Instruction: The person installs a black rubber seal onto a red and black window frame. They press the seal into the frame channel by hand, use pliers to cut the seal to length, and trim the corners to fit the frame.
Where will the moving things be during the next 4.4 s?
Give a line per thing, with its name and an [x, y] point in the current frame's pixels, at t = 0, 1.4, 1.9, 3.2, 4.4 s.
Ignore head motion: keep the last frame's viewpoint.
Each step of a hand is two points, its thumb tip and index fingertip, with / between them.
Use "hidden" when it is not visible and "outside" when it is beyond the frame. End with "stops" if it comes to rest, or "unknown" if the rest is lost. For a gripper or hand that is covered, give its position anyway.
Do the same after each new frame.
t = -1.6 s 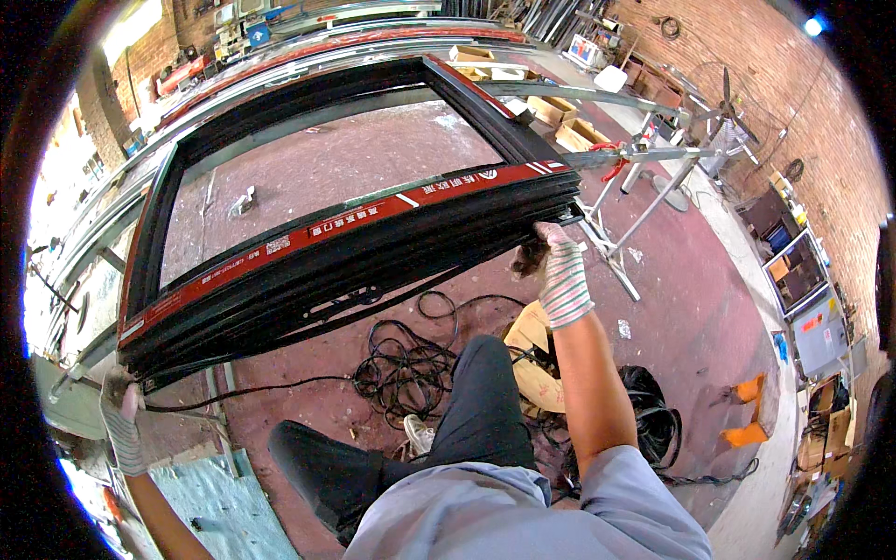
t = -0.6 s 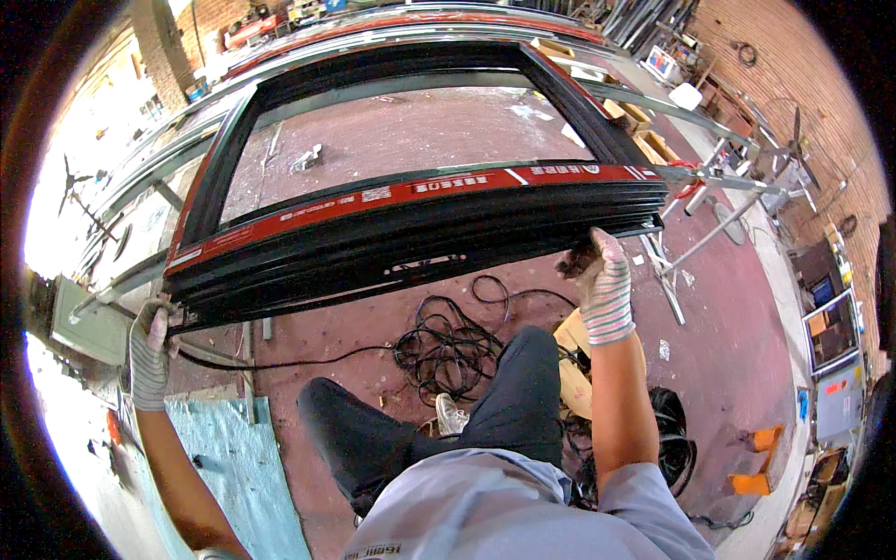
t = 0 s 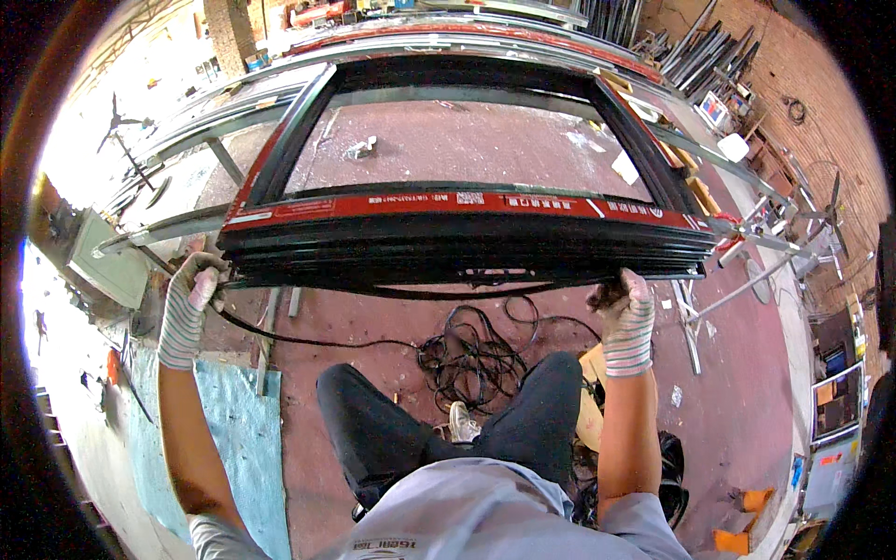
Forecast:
black rubber seal strip: [413, 294] [476, 309] [466, 317] [422, 322] [357, 316]
red and black window frame: [462, 171] [486, 188] [487, 182] [490, 184] [474, 185]
left hand: [211, 267]/[218, 270] [251, 295]/[248, 302] [242, 300]/[244, 313] [253, 293]/[247, 323] [265, 307]/[269, 323]
right hand: [628, 271]/[612, 273] [653, 268]/[633, 268] [626, 268]/[607, 266] [567, 277]/[544, 289] [512, 283]/[491, 300]

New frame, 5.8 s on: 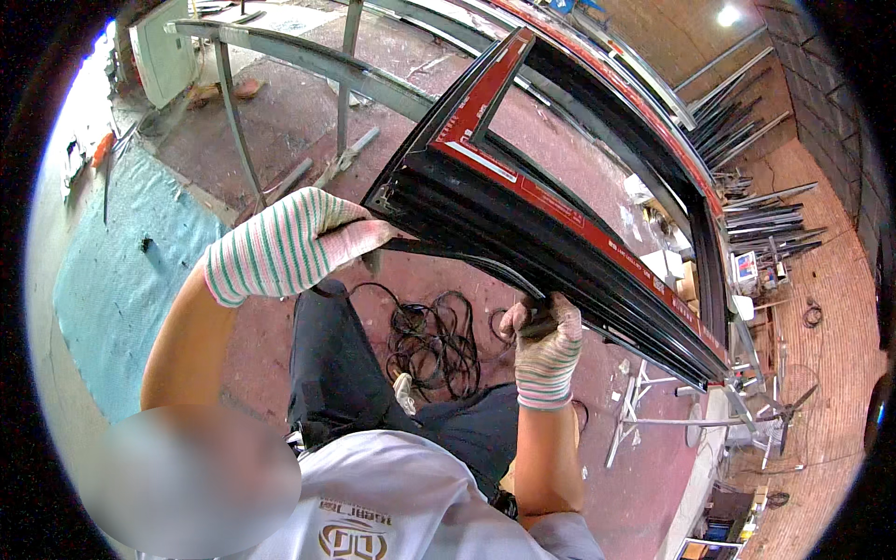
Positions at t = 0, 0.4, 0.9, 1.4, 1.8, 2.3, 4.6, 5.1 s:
black rubber seal strip: [434, 251] [415, 242] [408, 236] [383, 242] [380, 226] [378, 217] [364, 282] [429, 310]
red-handled cutting pliers: hidden hidden hidden hidden hidden hidden [752, 385] [653, 440]
left hand: [380, 235]/[360, 250] [382, 231]/[370, 229] [386, 218]/[373, 219] [368, 248]/[358, 223] [357, 218]/[350, 219] [383, 186]/[361, 207] [310, 195]/[317, 162] [373, 214]/[374, 241]
right hand: [565, 294]/[528, 303] [559, 283]/[521, 298] [540, 276]/[506, 293] [520, 269]/[491, 289] [524, 261]/[491, 267] [500, 256]/[473, 265] [750, 391]/[741, 381] [650, 445]/[647, 427]

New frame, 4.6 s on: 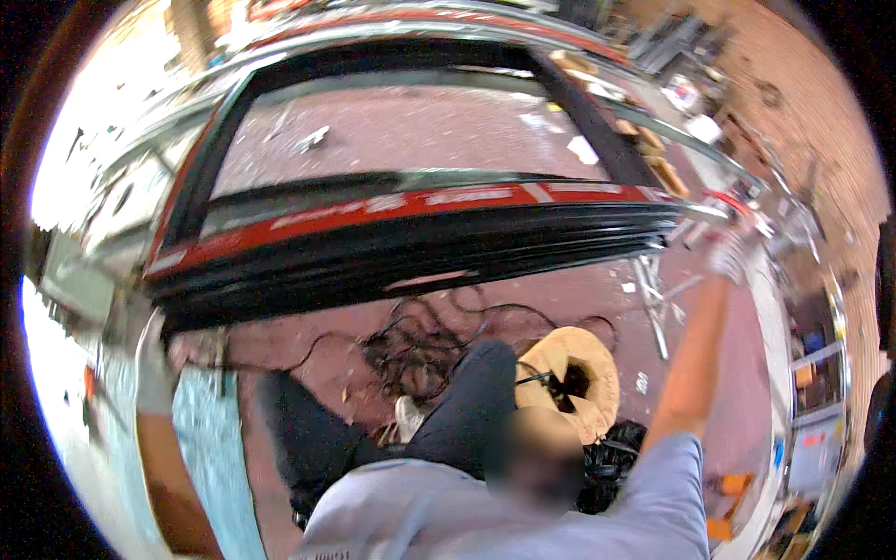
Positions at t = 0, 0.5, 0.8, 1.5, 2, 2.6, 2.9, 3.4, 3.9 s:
black rubber seal strip: [245, 364] [256, 369] [231, 394] [196, 393] [196, 393] [204, 388] [166, 397] [157, 404] [154, 406]
red-handled cutting pliers: [735, 210] [598, 376] [567, 314] [459, 448] [479, 465] [268, 323] [205, 180] [190, 277] [213, 302]
left hand: [174, 331]/[166, 307] [190, 325]/[210, 339] [201, 340]/[228, 350] [194, 373]/[204, 366] [251, 414]/[257, 402] [223, 389]/[253, 350] [200, 382]/[211, 368] [186, 381]/[197, 375] [196, 394]/[203, 385]
right hand: [750, 213]/[734, 207] [624, 369]/[615, 343] [609, 293]/[593, 258] [464, 422]/[452, 417] [472, 483]/[466, 472] [272, 396]/[284, 296] [238, 222]/[184, 157] [181, 230]/[169, 251] [197, 256]/[193, 282]

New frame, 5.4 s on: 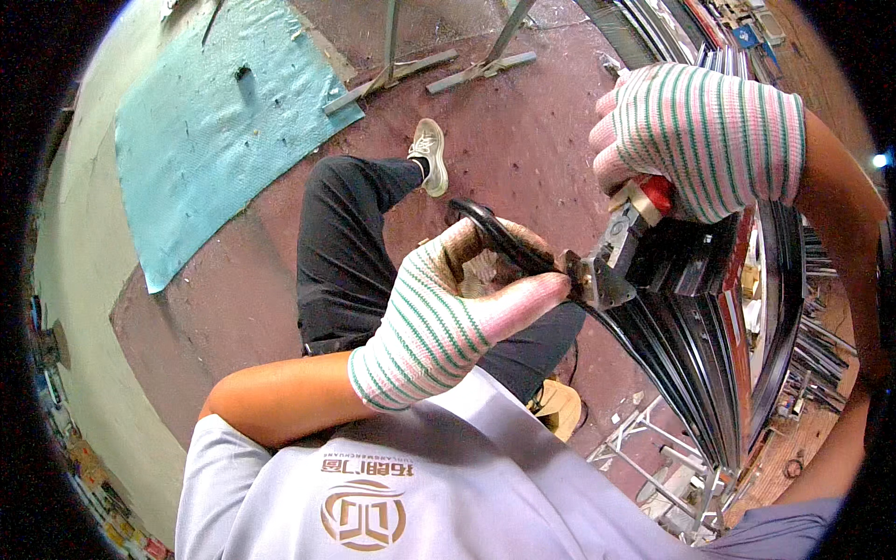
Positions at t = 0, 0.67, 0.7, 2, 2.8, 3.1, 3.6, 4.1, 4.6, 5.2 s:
black rubber seal strip: [521, 252] [502, 232] [500, 231] [490, 239] [498, 265] [497, 257] [489, 245] [492, 235] stops
red-handled cutting pliers: [626, 231] [635, 227] [634, 228] [635, 68] [643, 191] [637, 220] [636, 225] stops
left hand: [555, 283]/[539, 251] [560, 281]/[544, 245] [560, 282]/[544, 245] [548, 277]/[536, 250] [523, 293]/[522, 259] [534, 292]/[530, 257] [541, 282]/[535, 250] [549, 274]/[541, 247] stops
right hand: [667, 198]/[628, 190] [660, 207]/[630, 189] [658, 208]/[628, 188] [683, 88]/[657, 56] [703, 164]/[667, 147] [689, 174]/[653, 166] [666, 187]/[636, 182] [664, 182]/[637, 178] [664, 186]/[639, 179] [669, 173]/[659, 157]

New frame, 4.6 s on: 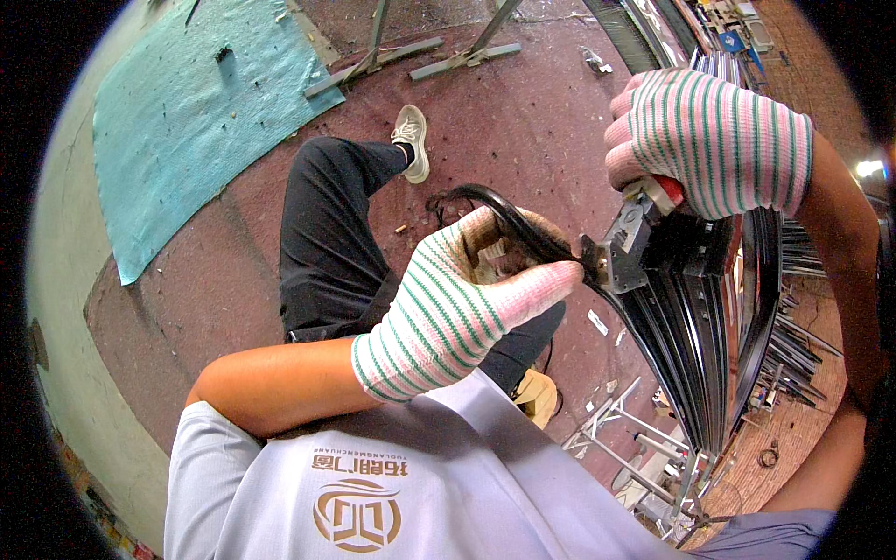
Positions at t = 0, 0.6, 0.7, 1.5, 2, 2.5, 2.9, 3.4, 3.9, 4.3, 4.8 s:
black rubber seal strip: [532, 235] [529, 234] [526, 241] [538, 251] [551, 246] [516, 222] [469, 198] [505, 228] [543, 238] [545, 238] [541, 254]
red-handled cutting pliers: [634, 223] [634, 228] [638, 221] [754, 91] [788, 459] [693, 481] [684, 448] [691, 453] [703, 462] stops
left hand: [566, 274]/[555, 243] [560, 273]/[553, 245] [556, 274]/[548, 249] [549, 267]/[545, 251] [534, 239]/[541, 230] [490, 189]/[500, 190] [444, 167]/[462, 160] [486, 195]/[497, 210] [556, 263]/[552, 245] [568, 270]/[564, 251] [567, 275]/[561, 256]
right hand: [668, 191]/[646, 183] [674, 179]/[667, 164] [667, 171]/[664, 154] [752, 133]/[766, 137] [806, 476]/[800, 457] [708, 487]/[701, 488] [691, 451]/[693, 457] [645, 440]/[641, 437] [577, 351]/[548, 306] [616, 294]/[577, 277] [607, 312]/[572, 285]

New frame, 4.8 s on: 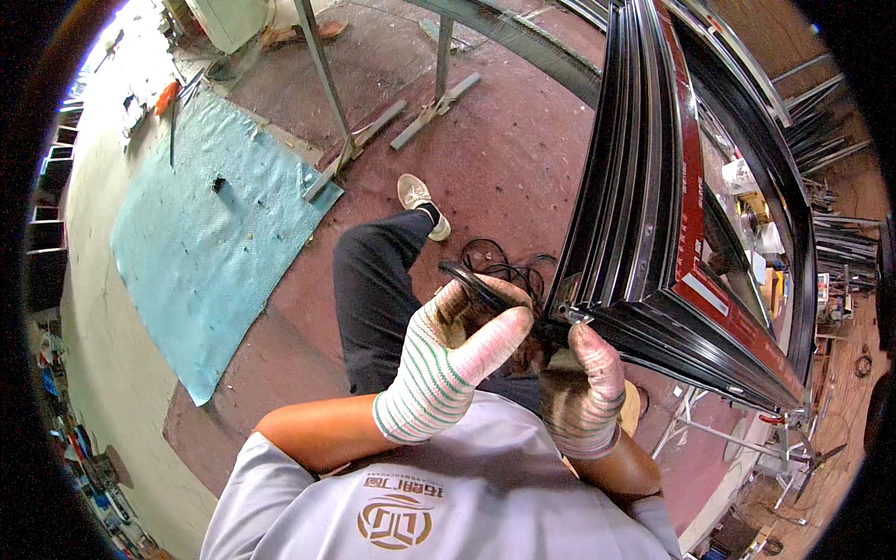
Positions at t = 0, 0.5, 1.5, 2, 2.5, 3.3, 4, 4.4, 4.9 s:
black rubber seal strip: [501, 301] [498, 297] [522, 315] [509, 311] [496, 278] [537, 215] [554, 223] [555, 230] [557, 220]
left hand: [521, 316]/[517, 296] [516, 309]/[517, 296] [509, 300]/[507, 285] [480, 283]/[490, 280] [519, 292]/[518, 289] [555, 279]/[537, 269] [568, 285]/[562, 281] [567, 299]/[559, 300] [572, 259]/[573, 272]
right hand: [589, 328]/[550, 313] [579, 320]/[545, 312] [601, 337]/[576, 324] [619, 345]/[603, 313] [548, 340]/[541, 315] [519, 226]/[516, 171] [538, 245]/[511, 214] [542, 245]/[517, 220] [557, 241]/[525, 212]

